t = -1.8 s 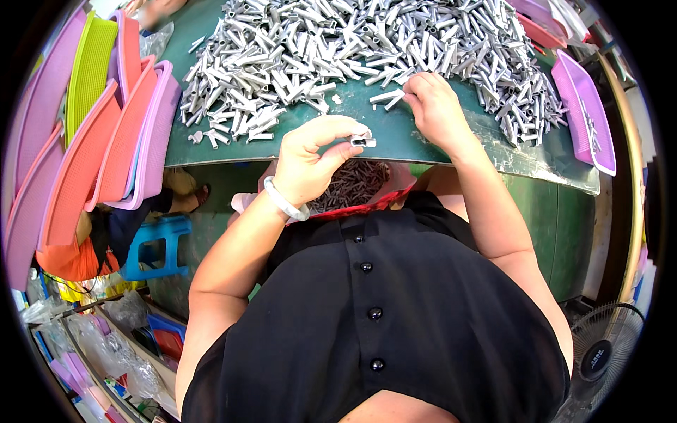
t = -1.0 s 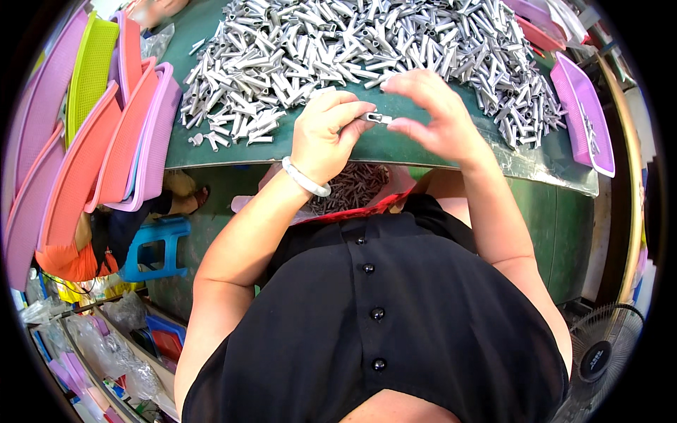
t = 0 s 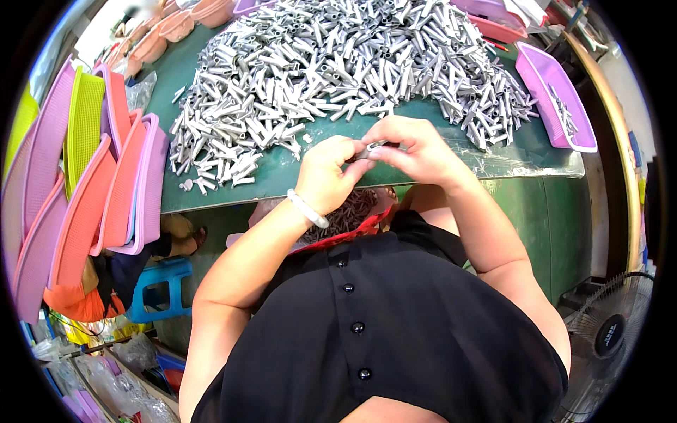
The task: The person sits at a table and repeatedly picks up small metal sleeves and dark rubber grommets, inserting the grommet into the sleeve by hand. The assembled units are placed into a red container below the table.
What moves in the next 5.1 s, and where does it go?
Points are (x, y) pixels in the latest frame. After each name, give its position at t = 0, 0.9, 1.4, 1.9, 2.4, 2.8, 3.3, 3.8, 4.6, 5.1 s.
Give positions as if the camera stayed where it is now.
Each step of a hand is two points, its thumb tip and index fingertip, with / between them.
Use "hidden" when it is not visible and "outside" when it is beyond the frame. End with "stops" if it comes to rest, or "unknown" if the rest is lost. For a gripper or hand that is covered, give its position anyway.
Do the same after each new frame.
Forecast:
small silver metal sleeve: hidden hidden (351, 137) (350, 159) (337, 196) hidden hidden hidden hidden hidden
small silver metal sleeve: hidden hidden hidden hidden hidden hidden hidden hidden (344, 146) (332, 212)
left hand: (369, 166)/(364, 149) (366, 121)/(361, 110) (347, 144)/(346, 137) (340, 164)/(341, 154) (323, 203)/(324, 196) (334, 223)/(325, 216) (395, 102)/(380, 99) (380, 110)/(385, 101) (326, 155)/(327, 122) (315, 217)/(325, 204)
right hand: (375, 153)/(367, 143) (413, 82)/(416, 55) (395, 85)/(402, 64) (400, 90)/(401, 67) (403, 95)/(402, 73) (392, 118)/(385, 95) (383, 141)/(369, 129) (390, 148)/(378, 139) (395, 137)/(387, 123) (390, 126)/(386, 106)

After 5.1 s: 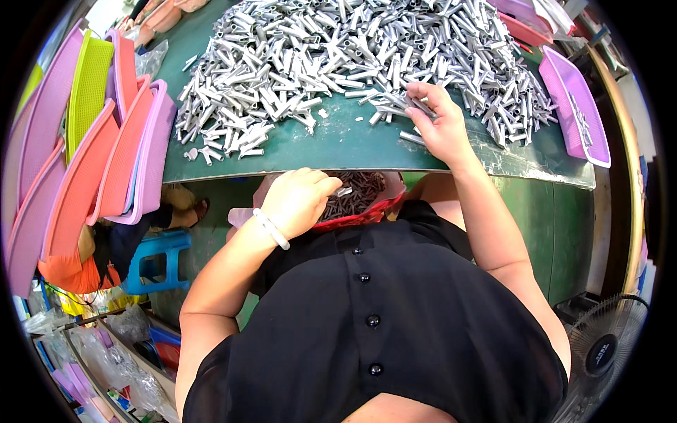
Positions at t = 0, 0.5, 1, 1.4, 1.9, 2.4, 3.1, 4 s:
small silver metal sleeve: hidden hidden (359, 112) (355, 134) (342, 151) (333, 199) hidden hidden
small silver metal sleeve: hidden hidden (409, 116) (413, 112) (403, 113) (381, 121) (340, 149) hidden
left hand: (324, 196)/(336, 183) (379, 113)/(389, 89) (355, 120)/(358, 108) (348, 137)/(352, 122) (332, 161)/(331, 144) (319, 202)/(324, 192) (338, 154)/(343, 137) (351, 142)/(349, 129)
right hand: (411, 110)/(409, 89) (400, 119)/(396, 92) (408, 122)/(406, 109) (412, 119)/(410, 108) (399, 122)/(399, 105) (386, 128)/(384, 99) (376, 137)/(377, 121) (375, 138)/(369, 106)

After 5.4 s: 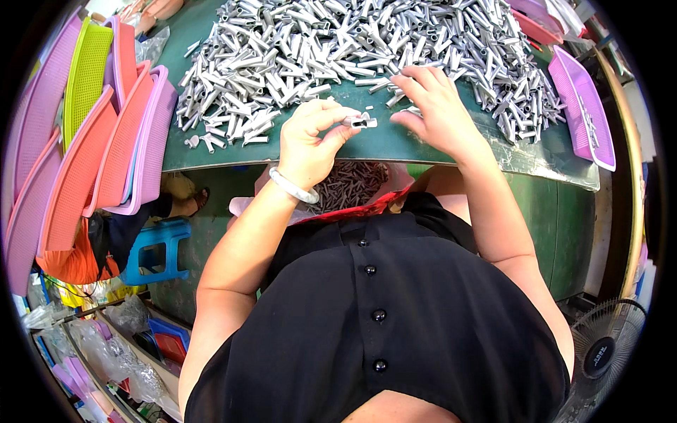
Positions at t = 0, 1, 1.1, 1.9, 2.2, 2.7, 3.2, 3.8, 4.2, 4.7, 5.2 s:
small silver metal sleeve: hidden (406, 82) (406, 80) (379, 114) (370, 125) (341, 110) (480, 109) hidden hidden hidden hidden
small silver metal sleeve: hidden hidden hidden hidden hidden hidden hidden hidden (410, 105) (382, 104) (396, 121)
left hand: (353, 130)/(356, 115) (329, 179)/(329, 158) (337, 173)/(335, 149) (384, 131)/(371, 108) (375, 139)/(362, 111) (359, 123)/(333, 99) (492, 85)/(480, 96) (537, 67)/(532, 73) (393, 103)/(393, 88) (369, 109)/(368, 102) (388, 131)/(393, 114)
right hand: (402, 115)/(397, 79) (401, 83)/(404, 76) (400, 82)/(400, 76) (399, 111)/(401, 101) (412, 124)/(420, 114) (412, 120)/(420, 112) (408, 108)/(414, 94) (412, 108)/(419, 91) (405, 114)/(411, 80) (393, 113)/(389, 89) (415, 126)/(414, 102)

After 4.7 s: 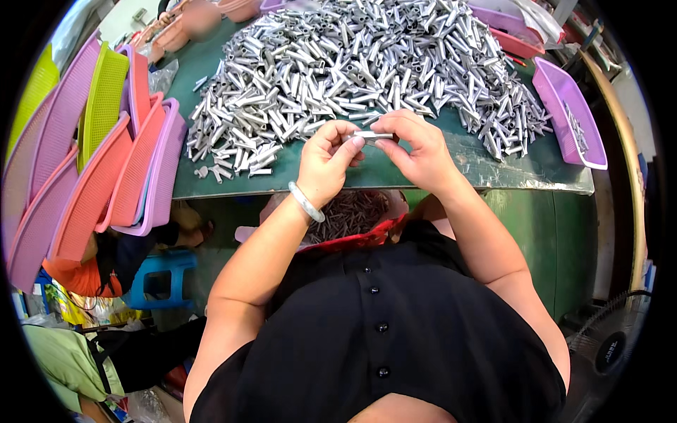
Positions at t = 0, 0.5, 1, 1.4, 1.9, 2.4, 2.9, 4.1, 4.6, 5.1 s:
small silver metal sleeve: (372, 135) (385, 150) (377, 155) (357, 199) hidden hidden hidden hidden hidden hidden
small silver metal sleeve: hidden hidden hidden hidden (392, 175) (374, 130) (347, 118) (346, 145) (348, 141) (342, 144)
left hand: (360, 141)/(360, 134) (378, 159)/(381, 143) (368, 163)/(370, 148) (342, 205)/(341, 201) (386, 187)/(387, 166) (373, 140)/(380, 135) (353, 123)/(359, 127) (356, 155)/(356, 151) (359, 150)/(357, 148) (349, 154)/(345, 138)
right hand: (382, 142)/(376, 120) (404, 153)/(400, 131) (419, 165)/(419, 149) (421, 166)/(425, 150) (400, 181)/(398, 161) (396, 133)/(384, 92) (392, 129)/(382, 95) (404, 152)/(396, 131) (407, 153)/(400, 140) (397, 156)/(394, 140)

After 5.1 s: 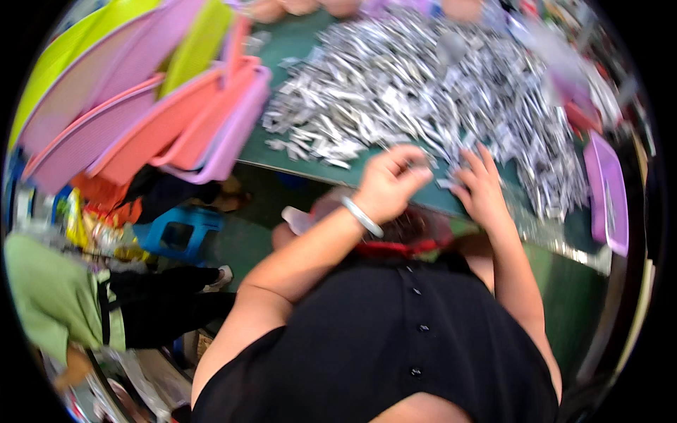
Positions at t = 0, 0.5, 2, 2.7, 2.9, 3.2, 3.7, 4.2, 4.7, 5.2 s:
small silver metal sleeve: (420, 164) (424, 181) hidden hidden hidden hidden hidden hidden hidden hidden
small silver metal sleeve: hidden hidden (433, 189) (420, 198) (404, 218) hidden hidden hidden hidden hidden
small silver metal sleeve: hidden hidden hidden hidden hidden (450, 168) (435, 177) (432, 186) hidden hidden
left hand: (424, 175)/(425, 160) (425, 194)/(432, 174) (426, 192)/(436, 178) (411, 206)/(420, 190) (401, 223)/(402, 209) (426, 195)/(424, 165) (434, 186)/(441, 172) (425, 189)/(433, 175) (403, 224)/(401, 213) (419, 201)/(415, 190)
right hand: (456, 189)/(458, 174) (454, 188)/(456, 174) (468, 175)/(466, 160) (467, 176)/(465, 163) (464, 169)/(467, 157) (457, 165)/(458, 160) (451, 166)/(450, 163) (458, 169)/(458, 156) (455, 165)/(459, 147) (466, 153)/(468, 141)

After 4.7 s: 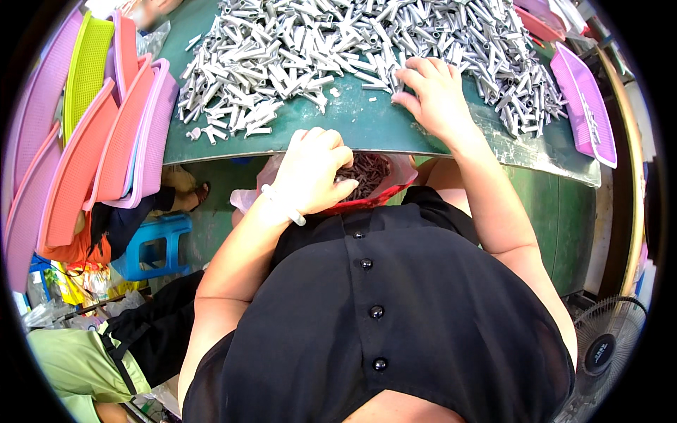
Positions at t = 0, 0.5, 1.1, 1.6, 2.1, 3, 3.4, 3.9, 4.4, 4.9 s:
small silver metal sleeve: hidden hidden (388, 94) (376, 105) (375, 140) hidden hidden hidden hidden hidden
small silver metal sleeve: hidden hidden hidden hidden hidden hidden hidden hidden (363, 97) (356, 114)
left hand: (352, 176)/(346, 165) (364, 144)/(356, 134) (376, 103)/(377, 82) (369, 114)/(372, 95) (362, 152)/(361, 139) (364, 109)/(359, 97) (358, 117)/(353, 101) (346, 165)/(333, 158) (364, 106)/(360, 93) (368, 126)/(359, 106)
right hand: (399, 94)/(398, 73) (409, 77)/(408, 64) (394, 93)/(386, 64) (398, 89)/(399, 65) (400, 87)/(396, 69) (391, 92)/(391, 69) (393, 92)/(388, 69) (392, 94)/(388, 68) (392, 100)/(384, 74) (393, 94)/(390, 75)

